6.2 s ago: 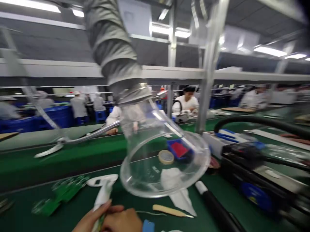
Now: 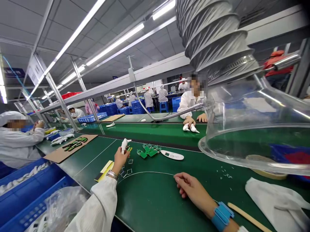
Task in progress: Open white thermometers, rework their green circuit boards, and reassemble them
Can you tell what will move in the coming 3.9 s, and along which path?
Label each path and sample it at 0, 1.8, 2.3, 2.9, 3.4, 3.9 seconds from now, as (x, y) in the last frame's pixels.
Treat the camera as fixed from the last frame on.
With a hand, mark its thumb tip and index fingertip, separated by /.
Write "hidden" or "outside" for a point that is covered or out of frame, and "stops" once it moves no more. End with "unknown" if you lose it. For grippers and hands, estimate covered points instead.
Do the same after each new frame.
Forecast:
white thermometer body with green circuit board: (124, 146) (220, 210) (218, 216) (227, 229) stops
left hand: (129, 149)/(128, 148) (229, 205)/(225, 216) (243, 223)/(231, 219) outside/(239, 225) outside/(240, 229) outside/(240, 229)
right hand: (174, 177)/(175, 179) outside unknown

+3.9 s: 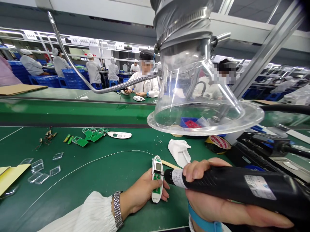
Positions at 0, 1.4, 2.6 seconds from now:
black electric screwdriver: (240, 186) (245, 206) (251, 212)
left hand: (166, 181)/(164, 174) (173, 188)/(164, 179) (172, 188)/(165, 179)
right hand: (307, 223)/(211, 161) (262, 197)/(235, 186) (284, 220)/(237, 197)

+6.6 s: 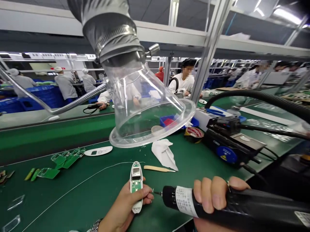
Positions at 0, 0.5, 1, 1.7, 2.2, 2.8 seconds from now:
white thermometer body with green circuit board: (137, 187) (136, 187) (146, 197) (147, 198) stops
black electric screwdriver: (237, 208) (220, 206) (222, 197) (215, 194) (212, 195) (224, 206)
left hand: (151, 186)/(145, 179) (151, 188)/(145, 180) (163, 210)/(153, 193) (165, 214)/(154, 197) (165, 212)/(156, 193) (163, 213)/(157, 191)
right hand: outside/(234, 186) (275, 228)/(218, 188) (248, 192)/(218, 180) (231, 186)/(209, 177) (217, 185)/(206, 187) (237, 197)/(219, 196)

